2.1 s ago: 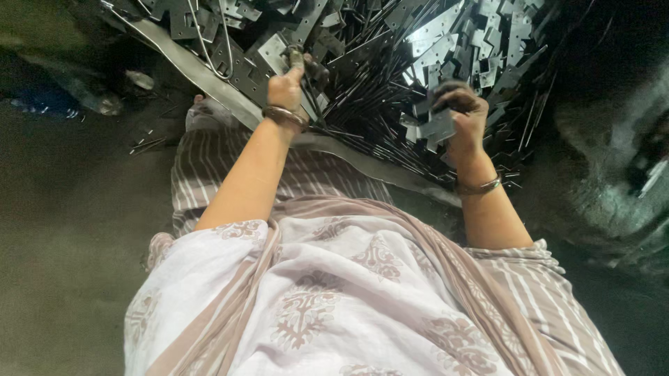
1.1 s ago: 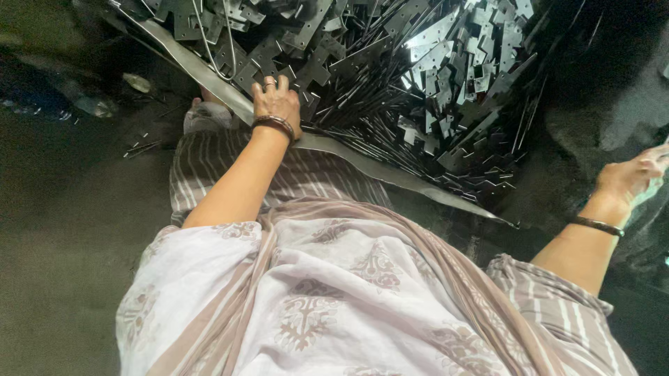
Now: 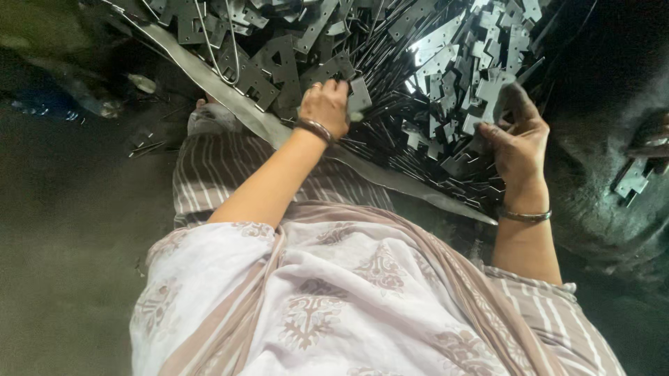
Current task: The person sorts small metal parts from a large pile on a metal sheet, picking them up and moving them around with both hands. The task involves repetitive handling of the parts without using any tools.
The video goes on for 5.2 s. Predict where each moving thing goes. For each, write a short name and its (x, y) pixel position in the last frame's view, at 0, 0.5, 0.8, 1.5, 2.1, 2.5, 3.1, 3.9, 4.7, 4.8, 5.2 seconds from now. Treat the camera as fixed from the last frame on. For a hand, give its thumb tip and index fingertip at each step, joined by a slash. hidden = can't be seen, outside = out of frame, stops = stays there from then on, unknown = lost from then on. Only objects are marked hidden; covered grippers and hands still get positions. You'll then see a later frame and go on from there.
notched metal hinge plate: (353, 94) (260, 58) (339, 100) (479, 130) (639, 165) (639, 165) (639, 165) (639, 165) hidden hidden hidden
notched metal hinge plate: (491, 99) (464, 101) (362, 115) (509, 145) (646, 173) (646, 173) (646, 173) (646, 173) hidden hidden hidden
notched metal hinge plate: hidden hidden hidden hidden (287, 57) (348, 98) (235, 74) (365, 145) (495, 133) (577, 117) (651, 133)
notched metal hinge plate: hidden hidden hidden hidden hidden hidden (464, 105) (402, 152) (498, 137) (580, 121) (655, 134)
left hand: (345, 108)/(341, 88) (278, 53)/(282, 52) (342, 91)/(356, 87) (349, 86)/(353, 72) (289, 31)/(302, 27) (346, 98)/(346, 91) (234, 45)/(243, 46) (373, 132)/(396, 127) (325, 124)/(334, 81) (306, 114)/(327, 88) (316, 115)/(314, 101)
right hand: (481, 124)/(506, 82) (467, 112)/(474, 91) (384, 131)/(385, 94) (665, 170)/outside (429, 94)/(445, 82) (423, 107)/(438, 82) (488, 94)/(492, 81) (437, 125)/(420, 120) (499, 130)/(495, 111) (577, 133)/(582, 110) (628, 150)/(660, 125)

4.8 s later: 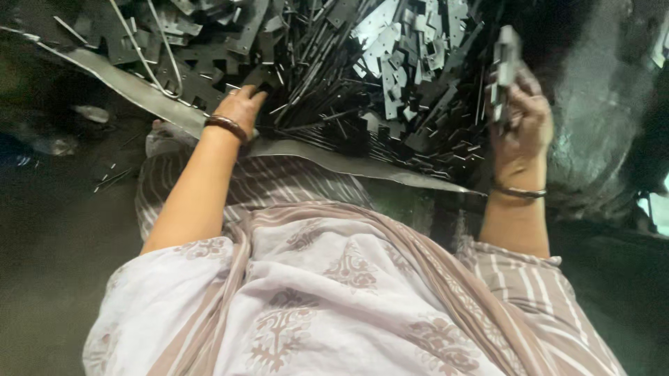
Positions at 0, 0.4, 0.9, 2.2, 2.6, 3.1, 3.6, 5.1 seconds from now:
notched metal hinge plate: (504, 78) (579, 79) (586, 123) hidden hidden hidden hidden hidden
notched metal hinge plate: (507, 81) (582, 80) (590, 126) hidden hidden hidden hidden hidden
notched metal hinge plate: hidden (244, 86) (224, 59) (302, 104) (432, 100) (587, 96) (587, 96) hidden
notched metal hinge plate: hidden hidden (402, 95) (309, 113) (439, 107) (595, 99) (595, 99) hidden
notched metal hinge plate: hidden hidden hidden hidden hidden (256, 93) (307, 97) hidden
left hand: (253, 120)/(268, 90) (261, 120)/(255, 107) (217, 78)/(202, 42) (321, 90)/(332, 85) (253, 114)/(224, 74) (236, 105)/(237, 82) (302, 118)/(296, 99) (211, 93)/(189, 64)
right hand: (512, 92)/(513, 68) (566, 98)/(589, 70) (403, 99)/(401, 91) (325, 127)/(300, 98) (567, 72)/(591, 41) (467, 151)/(464, 141) (430, 104)/(419, 90) (572, 74)/(609, 43)

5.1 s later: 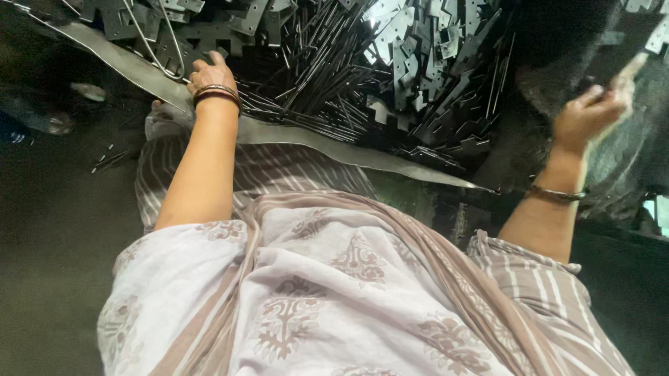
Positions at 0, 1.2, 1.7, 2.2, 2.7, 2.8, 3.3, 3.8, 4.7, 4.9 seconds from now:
notched metal hinge plate: hidden (337, 112) (265, 83) (319, 133) (443, 80) (547, 60) outside outside outside hidden
notched metal hinge plate: hidden (408, 90) (414, 74) (329, 137) (451, 79) (554, 61) outside outside outside hidden
notched metal hinge plate: hidden hidden hidden hidden hidden hidden hidden (330, 111) (293, 78) (301, 100)
notched metal hinge plate: hidden hidden hidden hidden hidden hidden hidden hidden (476, 96) (535, 94)
left hand: (224, 85)/(204, 54) (344, 131)/(348, 128) (286, 77)/(289, 68) (312, 100)/(338, 102) (292, 81)/(273, 42) (264, 70)/(251, 21) (229, 33)/(234, 22) (295, 99)/(300, 84) (277, 75)/(264, 79) (295, 100)/(279, 88)
right hand: (598, 90)/(641, 61) (419, 107)/(425, 89) (428, 98)/(427, 87) (338, 129)/(317, 108) (437, 114)/(431, 79) (520, 113)/(528, 80) (507, 142)/(519, 121) (425, 161)/(425, 159) (460, 102)/(464, 95) (546, 91)/(547, 88)

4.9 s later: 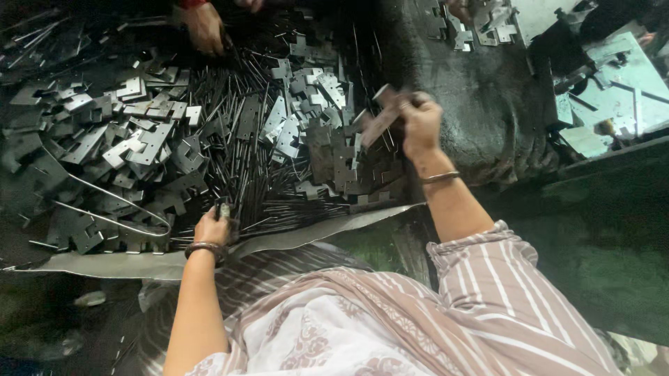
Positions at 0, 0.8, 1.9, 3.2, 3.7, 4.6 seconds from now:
notched metal hinge plate: (222, 212) (232, 211) (226, 213) (441, 99) (441, 99) hidden
notched metal hinge plate: (382, 115) (374, 91) (245, 181) (449, 98) (449, 98) hidden
notched metal hinge plate: hidden hidden hidden hidden (121, 200) (175, 208)
left hand: (230, 206)/(215, 203) (232, 218)/(229, 211) (221, 201)/(222, 186) (194, 180)/(192, 160) (119, 181)/(125, 170) (203, 207)/(190, 182)
right hand: (402, 100)/(400, 97) (409, 95)/(410, 89) (273, 193)/(256, 166) (317, 133)/(322, 98) (312, 139)/(315, 110) (276, 144)/(263, 120)

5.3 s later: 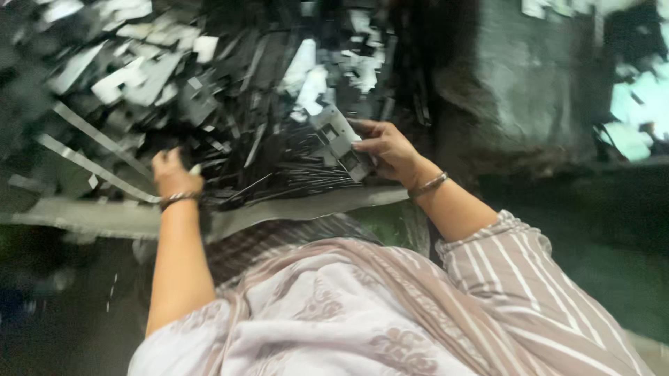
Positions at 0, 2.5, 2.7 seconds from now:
notched metal hinge plate: (337, 144) (515, 88) (515, 88)
notched metal hinge plate: (345, 139) (519, 88) (519, 88)
right hand: (360, 143)/(349, 122) (384, 161)/(383, 161) (390, 163)/(388, 162)

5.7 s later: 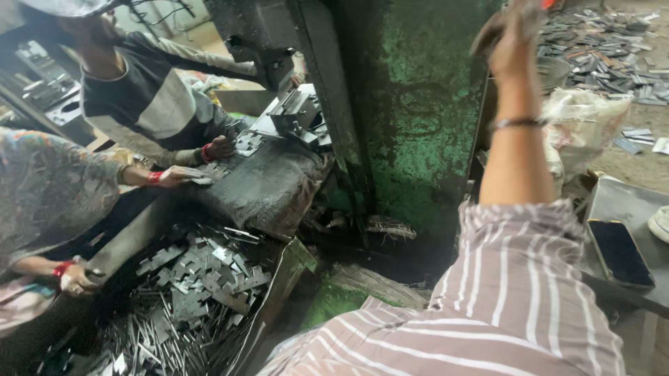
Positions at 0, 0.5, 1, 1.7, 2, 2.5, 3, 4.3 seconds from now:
notched metal hinge plate: hidden hidden outside outside outside outside (213, 360) hidden
notched metal hinge plate: hidden hidden hidden hidden (258, 263) (239, 297) (212, 348) hidden
left hand: (207, 367)/(191, 362) (204, 369)/(184, 368) outside outside outside outside (239, 355)/(226, 349) outside
right hand: (503, 35)/(500, 40) (309, 215)/(285, 198) (311, 252)/(297, 253) (297, 269)/(281, 260) (270, 272)/(251, 263) (254, 298)/(239, 287) (241, 354)/(210, 354) (250, 266)/(235, 259)

